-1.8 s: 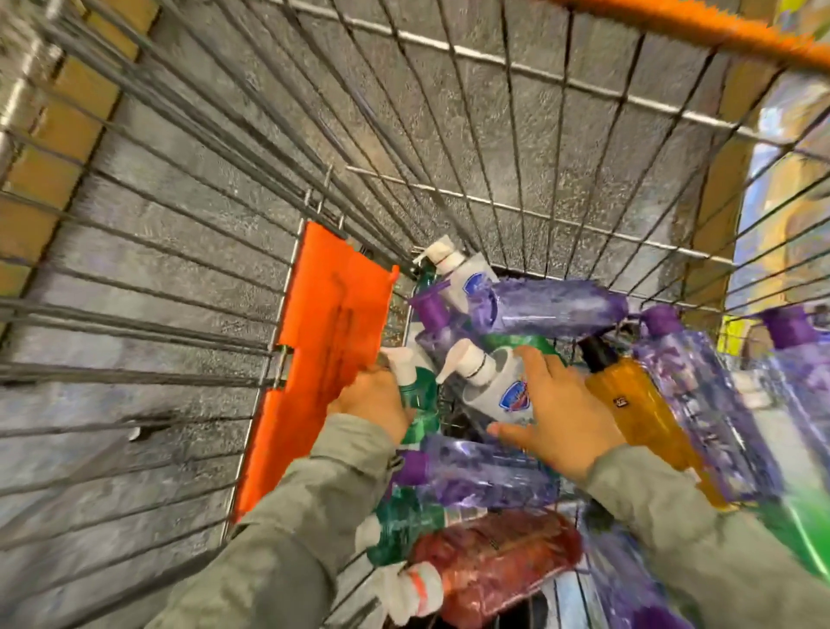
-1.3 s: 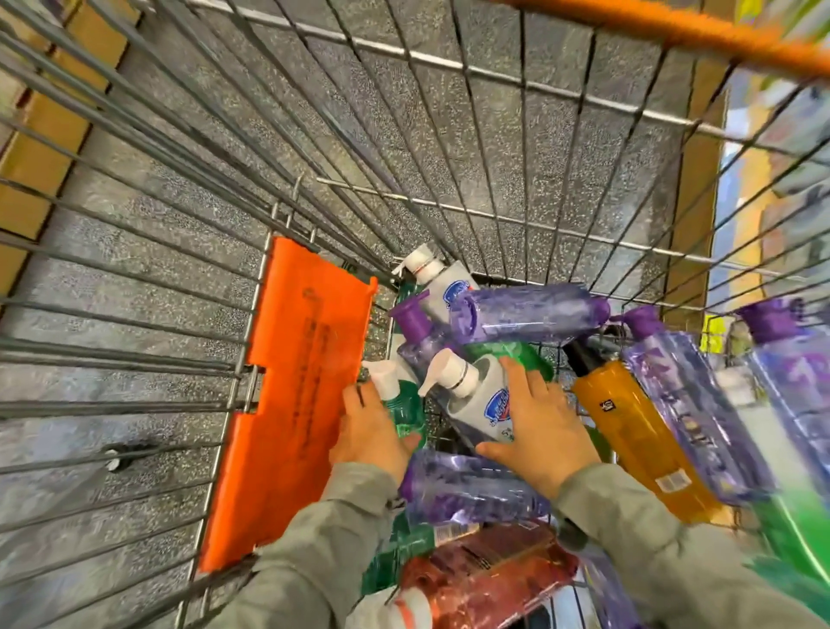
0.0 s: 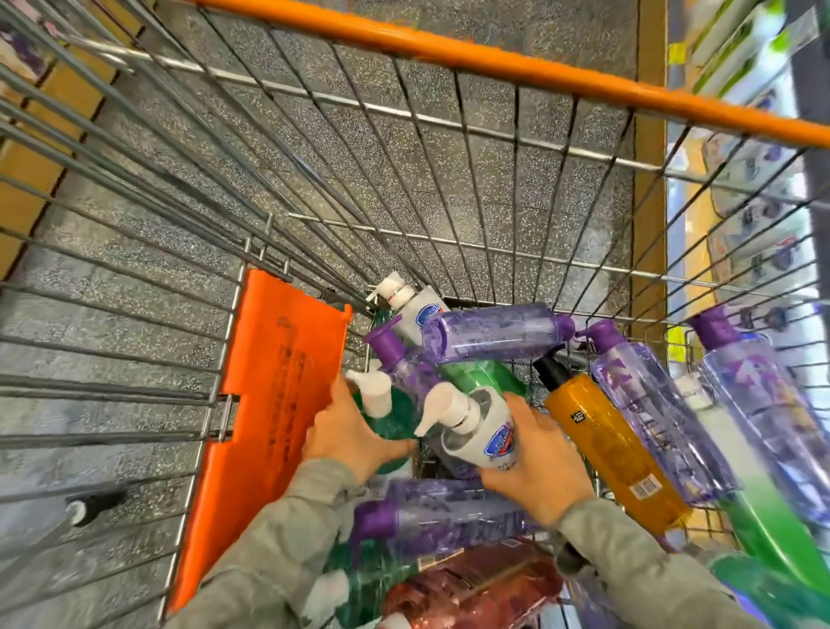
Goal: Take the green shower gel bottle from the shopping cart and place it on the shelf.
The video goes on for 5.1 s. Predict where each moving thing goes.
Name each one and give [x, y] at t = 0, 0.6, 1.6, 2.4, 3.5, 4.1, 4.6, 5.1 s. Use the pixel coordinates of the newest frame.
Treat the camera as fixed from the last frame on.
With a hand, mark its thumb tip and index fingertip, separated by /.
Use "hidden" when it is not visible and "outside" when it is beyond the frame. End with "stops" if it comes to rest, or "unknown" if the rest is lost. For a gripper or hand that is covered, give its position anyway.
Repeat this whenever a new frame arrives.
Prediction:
white and green Safeguard pump bottle: [482, 434] [546, 425] hidden hidden hidden hidden hidden hidden
teal green pump bottle with white label: [386, 421] [400, 406] hidden hidden hidden hidden hidden hidden
left hand: [414, 439]/[353, 389] [442, 418]/[369, 340] unknown
right hand: [472, 472]/[490, 395] [512, 459]/[547, 387] unknown

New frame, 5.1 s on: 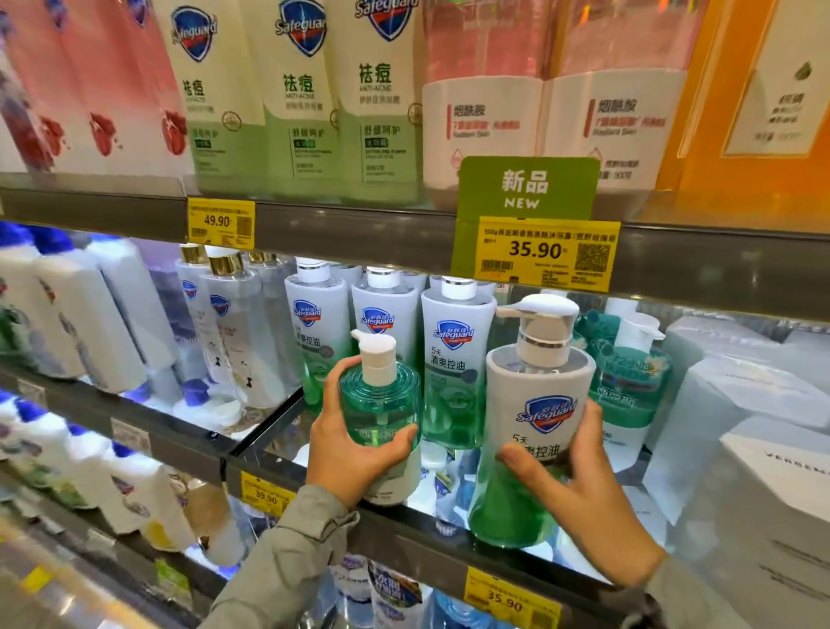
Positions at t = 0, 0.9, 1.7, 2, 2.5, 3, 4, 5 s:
white and green Safeguard pump bottle: [529, 428] [407, 392] [333, 366] [320, 361] [311, 357] [294, 353] stops
teal green pump bottle with white label: [383, 421] [263, 396] [220, 395] [225, 393] [222, 393] [221, 392] [394, 427] [494, 443]
left hand: [416, 434]/[374, 363] [303, 390]/[233, 338] [264, 393]/[195, 339] [267, 389]/[202, 335] [260, 392]/[199, 338] [261, 391]/[198, 335] [429, 428]/[381, 357] [498, 500]/[467, 423]
right hand: [504, 455]/[545, 394] [391, 449]/[428, 371] [321, 419]/[365, 355] [318, 429]/[353, 360] [314, 430]/[346, 379] [301, 430]/[330, 376] [475, 516]/[498, 461] [557, 550]/[584, 499]

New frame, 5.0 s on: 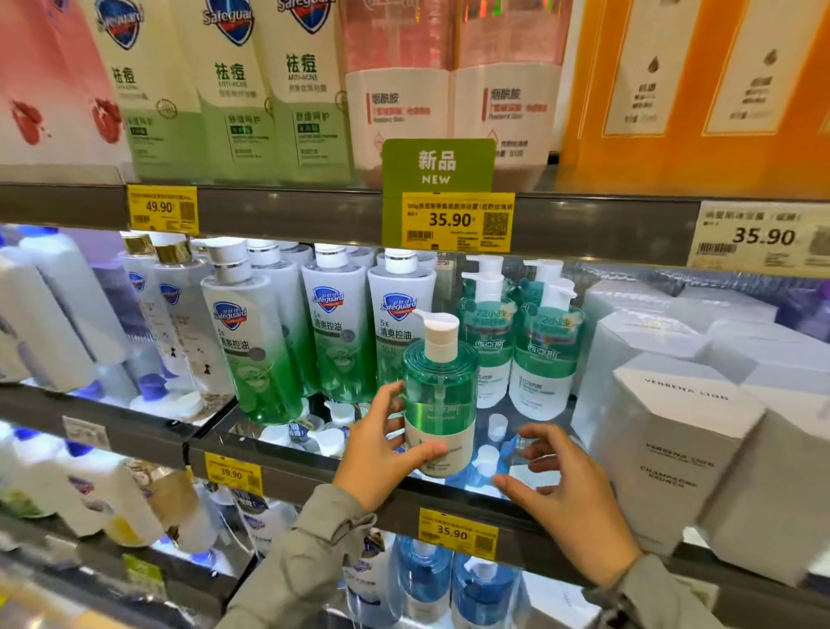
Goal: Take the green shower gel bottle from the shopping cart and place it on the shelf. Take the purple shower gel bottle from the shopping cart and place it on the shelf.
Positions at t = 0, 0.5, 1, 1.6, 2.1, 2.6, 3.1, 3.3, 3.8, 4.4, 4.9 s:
teal green pump bottle with white label: [440, 399] [496, 389] [509, 385] [514, 385] [537, 382] [559, 385] [559, 378] [559, 378] [559, 378] hidden hidden
left hand: [444, 448]/[415, 385] [501, 435]/[472, 377] [504, 440]/[479, 370] [548, 408]/[483, 348] [547, 425]/[508, 351] [554, 435]/[529, 358] [452, 448]/[442, 415] [410, 470]/[398, 436] outside/[284, 618] unknown
right hand: [494, 483]/[515, 439] [507, 494]/[529, 452] [509, 504]/[530, 465] [513, 507]/[533, 471] [511, 502]/[530, 466] [510, 503]/[529, 468] [492, 451]/[504, 426] [468, 461]/[479, 431] outside/[387, 580] unknown

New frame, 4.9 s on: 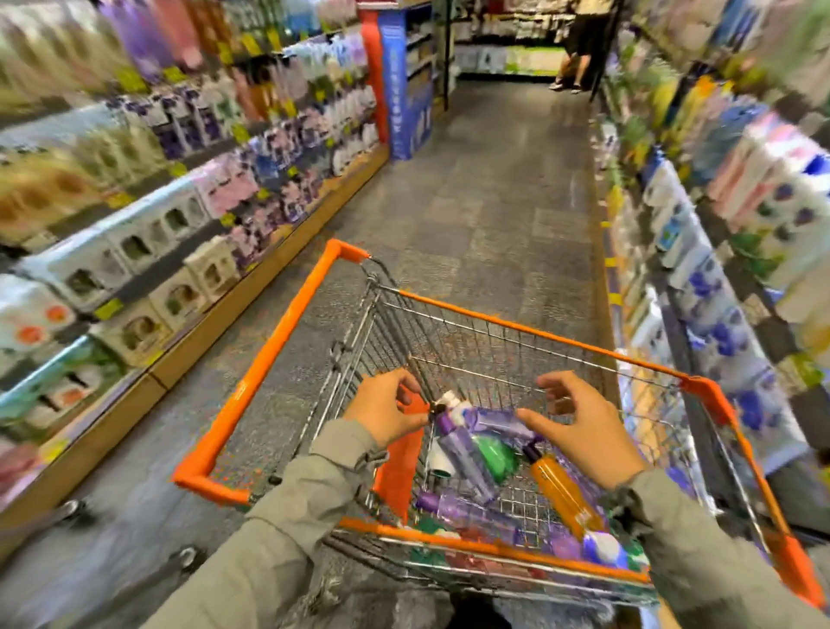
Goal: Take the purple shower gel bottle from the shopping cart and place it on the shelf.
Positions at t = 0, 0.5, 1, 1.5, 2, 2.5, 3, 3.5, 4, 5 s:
clear purple pump bottle: [466, 458] [466, 458] [466, 458] [466, 458] [463, 458] [460, 461] [459, 464] [451, 454] [466, 443] [486, 400]
clear purple pump bottle: [499, 421] [499, 421] [499, 421] [499, 421] [500, 426] [500, 427] [500, 425] [499, 432] [517, 439] [533, 407]
left hand: [427, 418]/[420, 393] [454, 428]/[452, 408] [455, 437]/[447, 430] [458, 441]/[448, 446] [471, 449]/[451, 456] [474, 456]/[449, 457] [479, 461]/[445, 458] [464, 454]/[440, 439] [484, 442]/[458, 424] [505, 392]/[485, 374]
right hand: [519, 417]/[533, 391] [508, 406]/[517, 391] [502, 425]/[511, 417] [495, 423]/[502, 433] [500, 425]/[502, 448] [504, 415]/[499, 442] [503, 410]/[497, 429] [502, 418]/[496, 434] [519, 422]/[509, 441] [527, 395]/[520, 392]

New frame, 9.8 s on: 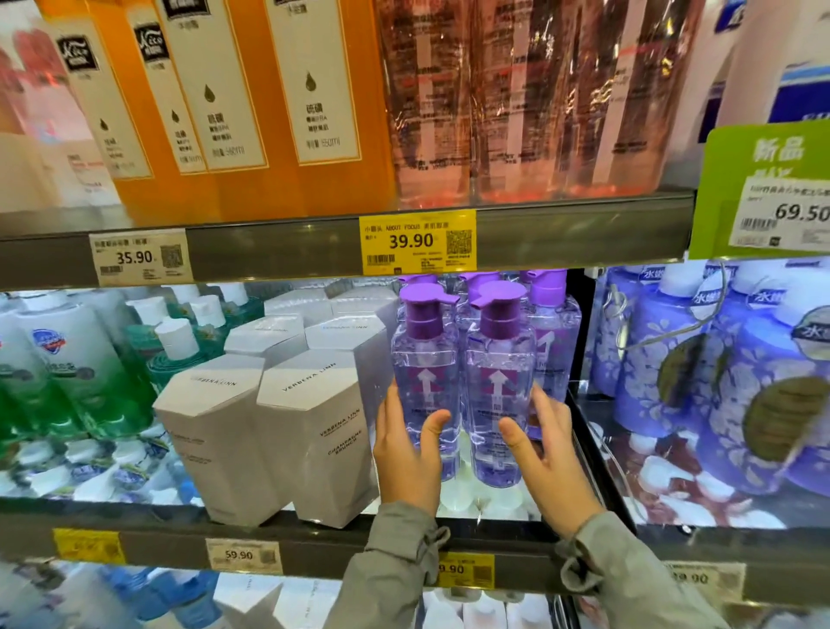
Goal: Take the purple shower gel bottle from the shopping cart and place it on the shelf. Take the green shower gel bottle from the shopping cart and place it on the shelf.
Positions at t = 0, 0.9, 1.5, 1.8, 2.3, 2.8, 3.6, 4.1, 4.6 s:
clear purple pump bottle: [427, 385] [419, 370] [420, 375] [420, 376] [430, 388] [430, 388] hidden hidden hidden
clear purple pump bottle: [498, 389] [485, 376] [485, 376] [486, 381] [499, 394] [499, 394] hidden hidden hidden
left hand: [445, 407]/[402, 375] [432, 396]/[395, 366] [431, 394]/[396, 366] [431, 397]/[399, 380] [448, 460]/[422, 459] [354, 557]/[316, 529] unknown
right hand: [501, 424]/[520, 377] [486, 415]/[508, 374] [487, 411]/[509, 373] [484, 413]/[514, 373] [473, 449]/[495, 421] [386, 544]/[396, 513] outside unknown

